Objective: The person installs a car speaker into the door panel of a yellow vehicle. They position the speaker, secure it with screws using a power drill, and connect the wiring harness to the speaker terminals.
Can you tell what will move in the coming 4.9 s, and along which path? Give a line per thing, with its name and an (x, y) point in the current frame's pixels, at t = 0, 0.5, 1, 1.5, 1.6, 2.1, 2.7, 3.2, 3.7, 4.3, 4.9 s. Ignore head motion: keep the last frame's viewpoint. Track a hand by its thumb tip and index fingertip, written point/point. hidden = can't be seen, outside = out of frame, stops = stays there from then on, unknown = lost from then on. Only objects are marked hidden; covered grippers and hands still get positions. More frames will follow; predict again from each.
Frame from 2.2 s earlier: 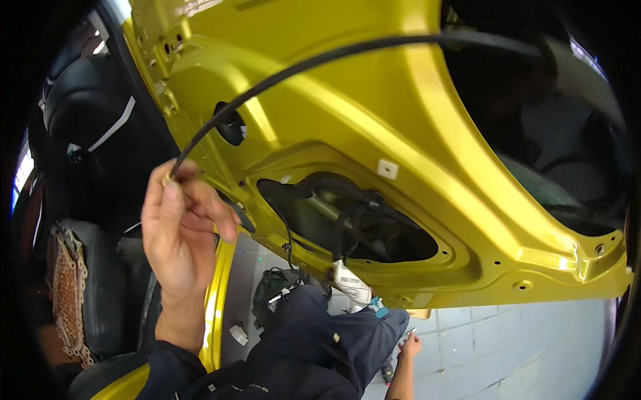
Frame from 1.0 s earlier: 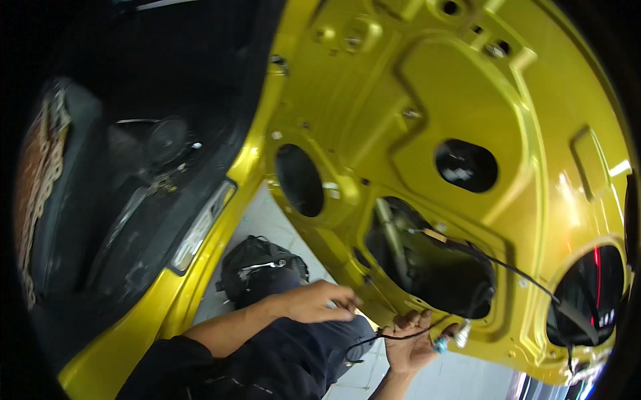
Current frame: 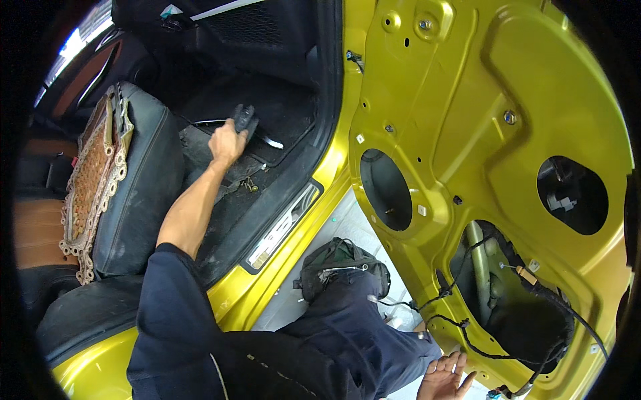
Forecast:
round black car speaker: (243, 122) (251, 120) (328, 257) (305, 274) (303, 273) (308, 290) (341, 281) (323, 267) (343, 304) (370, 330) (376, 333)
small silver metal piece: hidden hidden hidden hidden hidden (371, 248) (259, 164) stops
left hand: (245, 132)/(232, 124) (226, 83)/(235, 91) (346, 221)/(331, 217) (318, 245)/(309, 254) (313, 253)/(309, 257) (319, 267)/(318, 272) (351, 286)/(356, 271) (335, 309)/(340, 291) (326, 237)/(327, 227) (251, 177)/(253, 174) (251, 172)/(246, 171)
right hand: (473, 374)/(463, 356) (407, 350)/(382, 340) (340, 304)/(364, 276) (315, 277)/(324, 269) (310, 282)/(318, 274) (370, 250)/(359, 261) (272, 166)/(269, 158) (351, 240)/(365, 220) (363, 324)/(354, 310) (384, 351)/(378, 330) (389, 355)/(385, 333)

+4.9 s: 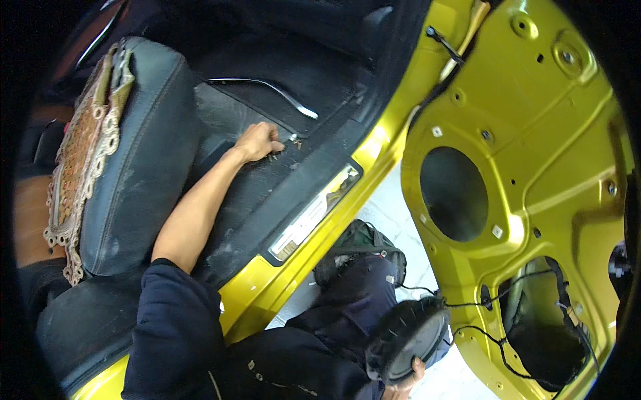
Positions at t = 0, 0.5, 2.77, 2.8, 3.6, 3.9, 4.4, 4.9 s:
round black car speaker: (409, 340) (404, 340) (400, 312) (400, 312) (369, 280) (373, 269) (378, 230) (333, 186)
black wiring harness with connectors: (502, 342) (502, 342) (502, 342) (502, 342) (502, 342) (502, 342) (502, 342) (487, 333)
left hand: (278, 145)/(272, 144) (284, 115)/(281, 118) (374, 251)/(388, 243) (371, 252)/(385, 243) (353, 242)/(360, 229) (360, 236)/(366, 222) (352, 209)/(360, 189) (316, 184)/(316, 182)
right hand: (415, 361)/(411, 336) (409, 364)/(417, 333) (409, 357)/(469, 360) (410, 357)/(472, 359) (385, 358)/(449, 309) (398, 340)/(443, 302) (412, 287)/(397, 272) (386, 281)/(389, 271)

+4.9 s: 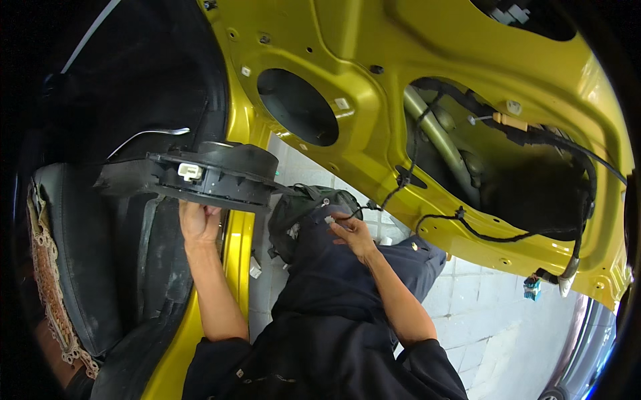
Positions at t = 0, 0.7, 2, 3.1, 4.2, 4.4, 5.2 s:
round black car speaker: (215, 175) (238, 176) (247, 198) (237, 172) (254, 198) (266, 206) (283, 201)
black wiring harness with connectors: (459, 215) (464, 275) (534, 284) (399, 192) (473, 281) (478, 278) (466, 247)
brass screw with washer: hidden hidden hidden hidden (169, 214) (176, 216) (197, 208)
left hand: (200, 183)/(202, 181) (208, 186)/(193, 166) (204, 192)/(194, 175) (193, 192)/(174, 170) (201, 200)/(187, 179) (211, 201)/(198, 181) (241, 205)/(226, 174)
right hand: (333, 224)/(334, 214) (355, 175)/(345, 159) (382, 204)/(384, 186) (339, 259)/(315, 258) (345, 260)/(355, 243) (357, 245)/(378, 229) (360, 241)/(367, 219)

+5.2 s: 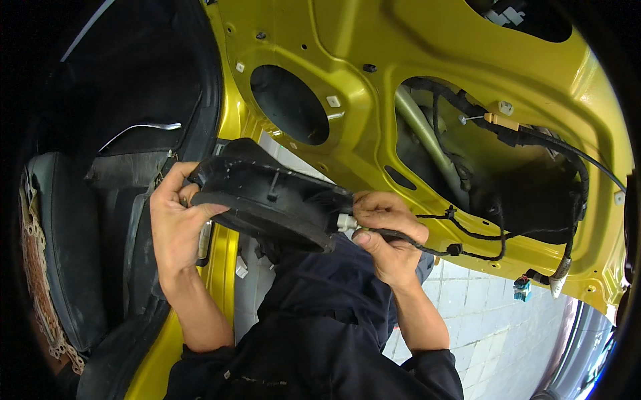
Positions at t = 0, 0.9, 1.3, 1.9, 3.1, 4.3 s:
round black car speaker: (270, 198) (282, 155) (273, 140) (265, 147) (280, 133) (271, 121)
black wiring harness with connectors: (455, 249) (442, 214) stops
brass screw with washer: (184, 202) hidden hidden (199, 156) hidden hidden
left hand: (228, 201)/(215, 169) (246, 161)/(230, 130) (247, 136)/(241, 106) (239, 149)/(218, 89) (241, 107)/(243, 97) (229, 114)/(238, 124)
right hand: (347, 240)/(354, 218) (323, 182)/(314, 161) (322, 177)/(300, 158) (309, 194)/(299, 162) (302, 184)/(288, 160) (307, 138)/(301, 145)

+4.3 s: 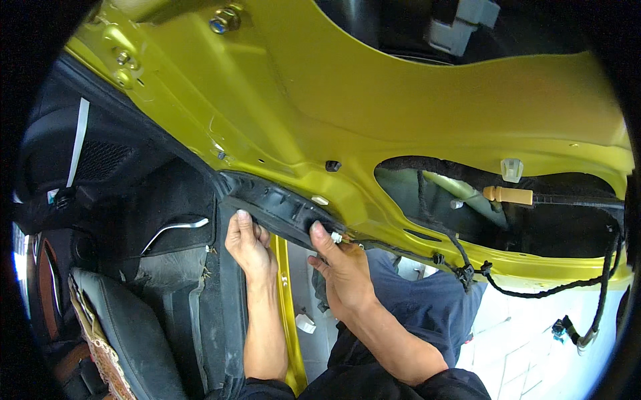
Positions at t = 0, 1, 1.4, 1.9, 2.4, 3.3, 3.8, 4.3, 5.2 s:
round black car speaker: (280, 210) (301, 203) (304, 197) (292, 213) (257, 260) (282, 221) (292, 223) (293, 209) (305, 200)
left hand: (242, 212)/(253, 218) (276, 208)/(278, 226) (276, 208)/(270, 197) (246, 225)/(234, 212) (210, 285)/(204, 276) (254, 233)/(250, 223) (264, 224)/(265, 214) (264, 210)/(259, 204) (271, 203)/(263, 200)
right hand: (316, 226)/(317, 225) (344, 225)/(326, 226) (350, 214)/(321, 220) (342, 244)/(316, 233) (328, 236)/(266, 248) (328, 226)/(279, 230) (335, 245)/(286, 236) (336, 223)/(286, 220) (356, 234)/(296, 198)

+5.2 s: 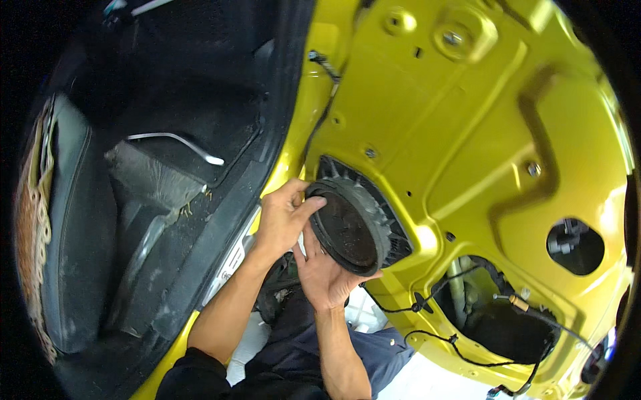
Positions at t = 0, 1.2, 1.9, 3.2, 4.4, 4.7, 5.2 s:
round black car speaker: (353, 222) (365, 221) (372, 221) (364, 225) (363, 224) stops
brass screw with washer: hidden (277, 186) (295, 166) (325, 164) (324, 164) (321, 165) hidden
left hand: (320, 202)/(311, 193) (268, 183)/(282, 181) (283, 166)/(298, 161) (320, 165)/(324, 179) (309, 145)/(323, 176) (316, 149)/(322, 174) (228, 186)/(219, 188)
right hand: (386, 275)/(339, 213) (377, 264)/(342, 212) (381, 261)/(340, 214) (381, 269)/(337, 217) (382, 266)/(339, 217) (378, 264)/(339, 215) (381, 261)/(338, 215)

